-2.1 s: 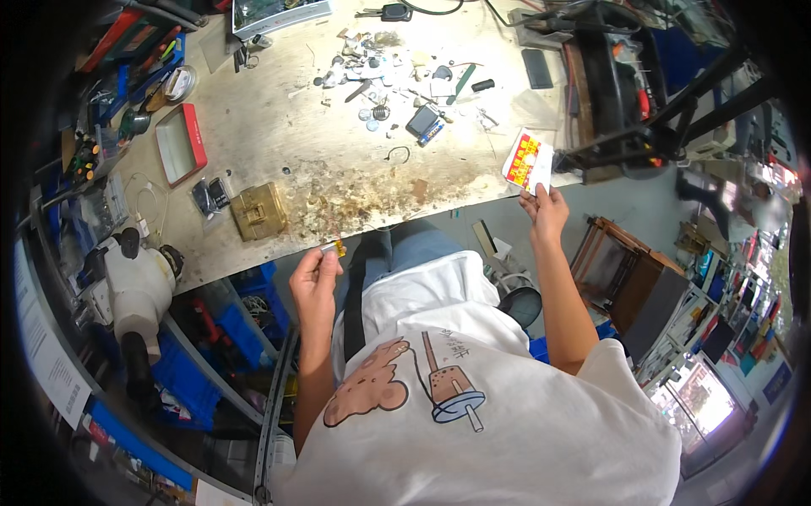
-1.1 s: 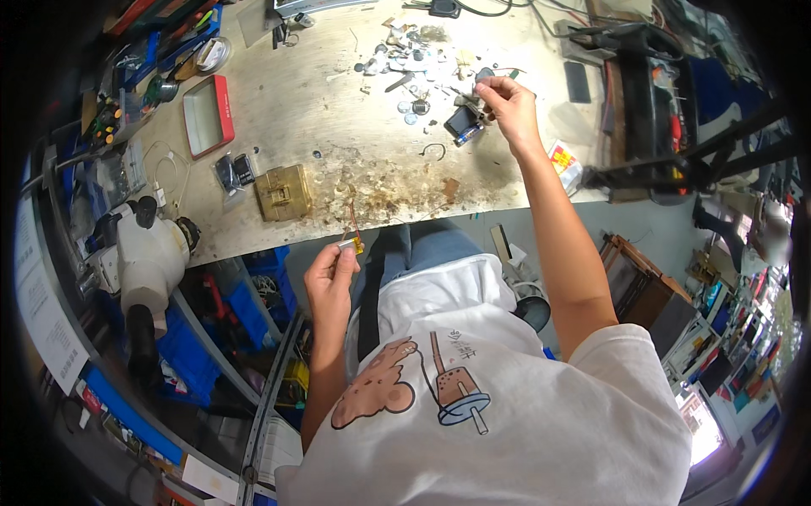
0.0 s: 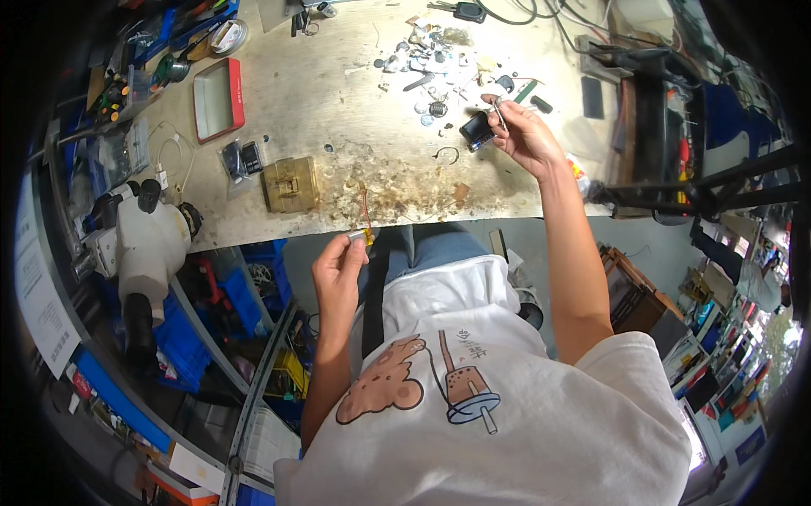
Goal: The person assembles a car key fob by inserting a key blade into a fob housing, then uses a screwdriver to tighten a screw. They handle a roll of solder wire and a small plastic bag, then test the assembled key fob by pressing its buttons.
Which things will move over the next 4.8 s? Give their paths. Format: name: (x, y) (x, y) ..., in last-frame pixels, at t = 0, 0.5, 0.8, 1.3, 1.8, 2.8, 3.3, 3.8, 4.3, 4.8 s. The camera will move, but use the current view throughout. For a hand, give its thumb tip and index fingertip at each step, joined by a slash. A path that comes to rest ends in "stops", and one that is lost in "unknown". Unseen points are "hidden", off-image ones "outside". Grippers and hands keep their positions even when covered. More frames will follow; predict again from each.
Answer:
small silver battery with yellow tape: (361, 235) (373, 235) (370, 240) (410, 215) (441, 210) (454, 217) (457, 224) (467, 222) (464, 227) (462, 232)
thin copper braid wire: (365, 206) (380, 206) hidden hidden hidden hidden (458, 189) (469, 190) (467, 199) (464, 204)
small thin metal tool: (499, 116) (474, 114) (559, 156) (647, 220) hidden hidden hidden hidden hidden hidden
black fabric pouch: hidden hidden hidden (675, 149) (675, 149) (697, 101) (687, 96) (690, 111) (690, 111) hidden
left hand: (358, 238)/(366, 249) (371, 239)/(378, 241) (363, 243)/(368, 245) (408, 216)/(405, 230) (441, 212)/(440, 225) (453, 217)/(453, 236) (454, 227)/(454, 242) (466, 223)/(466, 239) (463, 229)/(464, 243) (461, 237)/(462, 250)
right hand: (502, 104)/(484, 98) (487, 113)/(472, 106) (477, 140)/(469, 130) (659, 235)/(660, 224) (682, 167)/(684, 160) (716, 99)/(721, 97) (707, 103)/(718, 97) (575, 97)/(593, 94) (569, 100)/(571, 98) (623, 190)/(626, 185)

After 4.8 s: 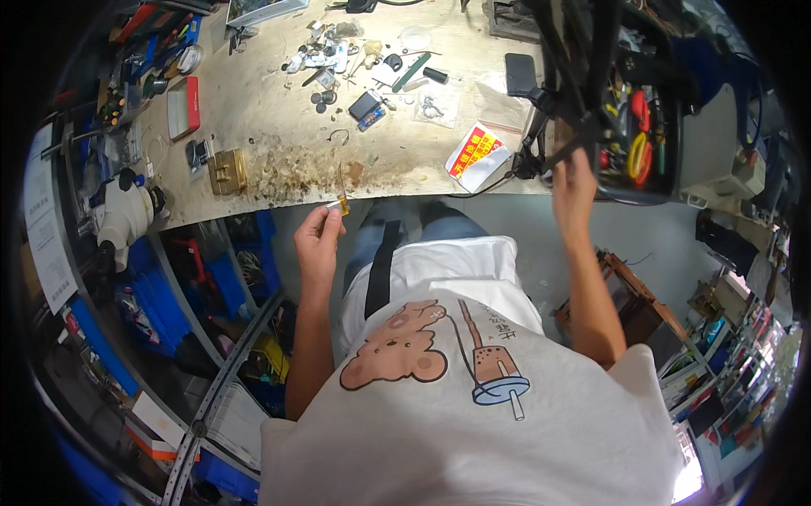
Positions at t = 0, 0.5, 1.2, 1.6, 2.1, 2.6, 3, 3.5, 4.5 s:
small silver battery with yellow tape: (338, 205) (313, 190) (274, 189) (273, 185) (276, 189) (294, 181) (299, 184) (304, 178) (287, 191)
thin copper braid wire: (340, 178) (324, 166) (286, 172) (286, 165) (288, 166) (308, 159) (312, 163) (318, 158) (296, 168)
red, yellow and white sticker sheet: (478, 157) (475, 157) (474, 154) (489, 140) stops
clear zip bag of small metal parts: (436, 105) (436, 105) (436, 105) (436, 105) (446, 101) (435, 103) (471, 166) (511, 339) (184, 102)
left hand: (335, 209)/(341, 223) (310, 192)/(315, 201) (270, 191)/(271, 206) (271, 188)/(273, 200) (274, 190)/(278, 201) (290, 184)/(295, 195) (294, 186)/(298, 196) (299, 178)/(302, 187) (282, 195)/(288, 203)
right hand: (554, 158)/(558, 151) (481, 169)/(507, 168) (485, 157)/(508, 154) (486, 156)/(512, 144) (447, 116)/(460, 124) (463, 129)/(468, 120) (510, 206)/(520, 166) (542, 334)/(563, 282) (305, 109)/(319, 95)

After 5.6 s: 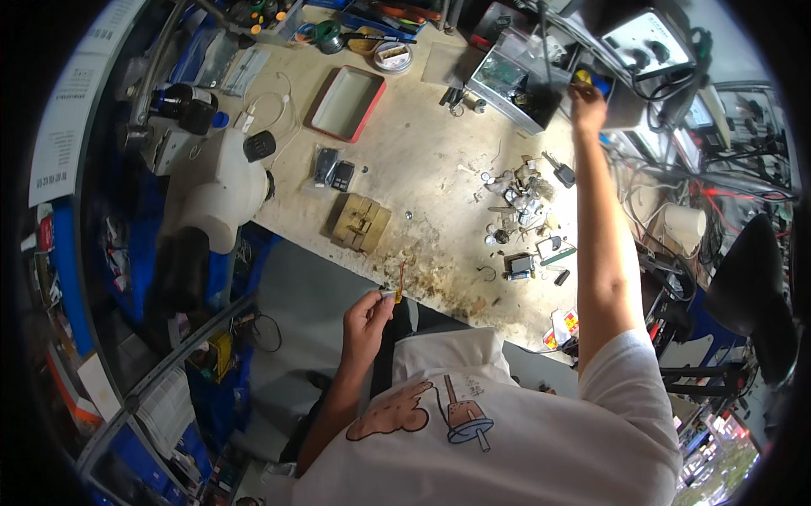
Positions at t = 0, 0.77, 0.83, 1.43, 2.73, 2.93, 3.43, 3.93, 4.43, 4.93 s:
small silver battery with yellow tape: (392, 295) (398, 269) (399, 270) (460, 265) hidden hidden (48, 182) (47, 182) hidden hidden
thin copper braid wire: (402, 275) (407, 234) (407, 235) hidden hidden hidden (158, 328) (151, 315) (146, 345) (143, 381)
left hand: (391, 298)/(393, 306) (392, 274)/(398, 283) (390, 275)/(399, 282) (340, 314)/(352, 307) (179, 361)/(177, 352) (167, 352)/(163, 342) (166, 349)/(162, 338) (160, 335)/(157, 325) (131, 368)/(123, 358) (150, 393)/(151, 389)
right hand: (569, 88)/(576, 86) (405, 261)/(397, 264) (408, 260)/(402, 262) (452, 250)/(451, 252) unknown

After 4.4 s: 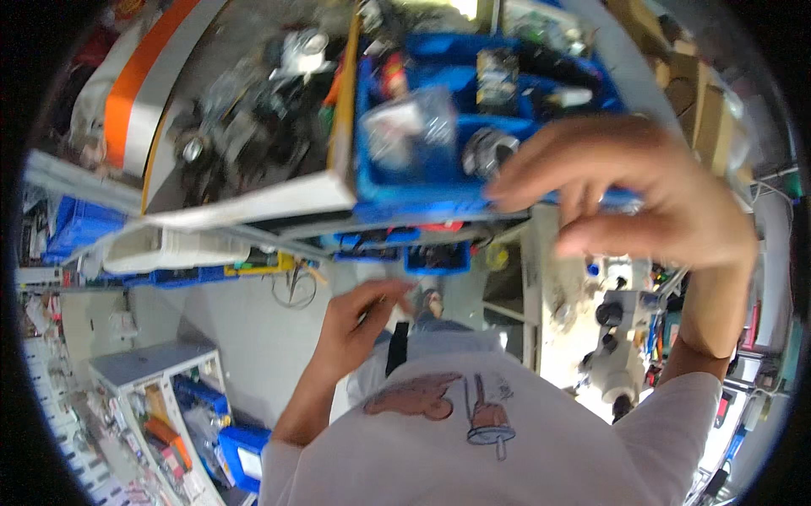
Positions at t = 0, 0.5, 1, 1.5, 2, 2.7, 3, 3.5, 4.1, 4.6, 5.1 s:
thin copper braid wire: (412, 301) (418, 363) (470, 464) (540, 487) outside (577, 477) (588, 467) hidden hidden hidden hidden
left hand: (385, 305)/(402, 289) (327, 331)/(332, 329) (439, 421)/(436, 423) (510, 503)/(508, 503) outside (586, 447)/(583, 450) (588, 443)/(584, 446) (549, 423)/(547, 423) (497, 418)/(495, 414) (506, 405)/(499, 411) (500, 408)/(493, 414)
right hand: (557, 225)/(521, 169) (519, 394)/(503, 395) (486, 499)/(478, 494) (482, 500)/(481, 497) outside outside (546, 500)/(541, 496) (565, 441)/(559, 437) (631, 298)/(646, 296) (627, 307)/(642, 296) (612, 282)/(627, 280)

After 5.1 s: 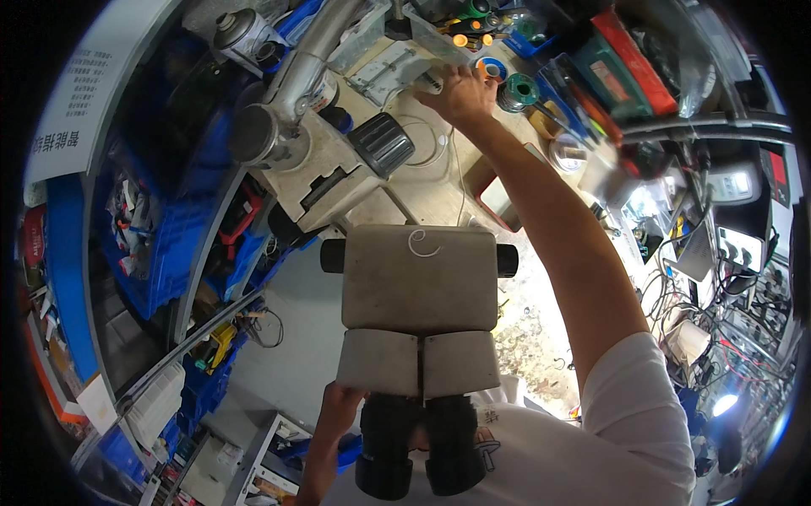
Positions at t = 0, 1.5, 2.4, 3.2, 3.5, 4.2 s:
thin copper braid wire: hidden (502, 383) (514, 459) (508, 444) (557, 502) outside
white spool of solder wire: hidden (543, 427) (543, 457) (534, 467) (524, 467) (522, 468)
left hand: (365, 381)/(367, 388) (493, 406)/(498, 401) (497, 466)/(497, 461) (484, 461)/(482, 455) outside/(572, 482) outside/(532, 483)
right hand: (413, 97)/(448, 68) (543, 440)/(555, 405) (552, 466)/(548, 448) (544, 473)/(546, 456) (533, 472)/(536, 453) (518, 474)/(533, 459)

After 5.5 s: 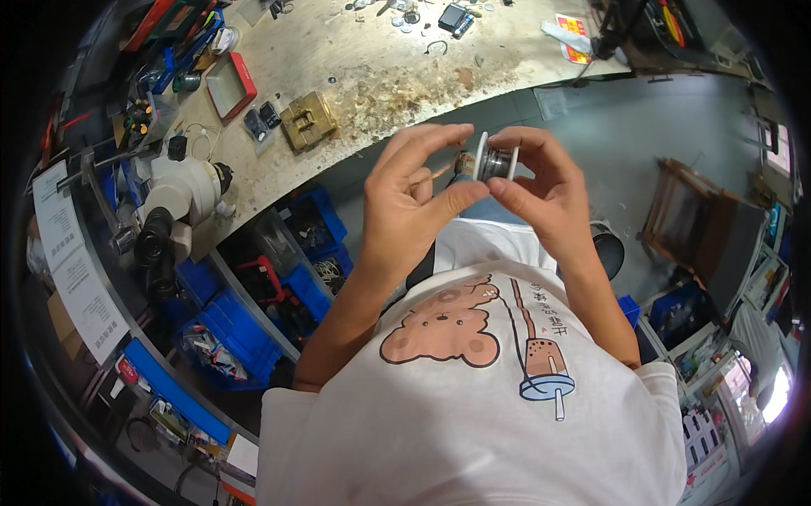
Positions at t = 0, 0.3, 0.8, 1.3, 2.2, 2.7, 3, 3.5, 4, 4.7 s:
thin copper braid wire: (438, 173) (443, 162) (450, 142) (417, 187) hidden hidden hidden hidden (381, 165) (463, 99)
white spool of solder wire: (497, 162) (483, 176) (492, 150) (460, 144) (154, 75) (176, 78) (184, 89) hidden hidden hidden
left hand: (474, 187)/(464, 135) (469, 162)/(471, 143) (464, 183)/(462, 174) (428, 192)/(425, 186) (287, 227)/(293, 224) (327, 270)/(330, 271) (326, 264)/(328, 263) (293, 220)/(301, 212) (302, 207)/(316, 210) (421, 103)/(429, 107)
right hand: (493, 182)/(496, 144) (479, 197)/(485, 153) (490, 161)/(494, 133) (478, 133)/(469, 112) (145, 81)/(152, 64) (182, 89)/(176, 72) (188, 101)/(187, 81) (289, 194)/(277, 192) (420, 150)/(426, 148) (508, 91)/(513, 84)

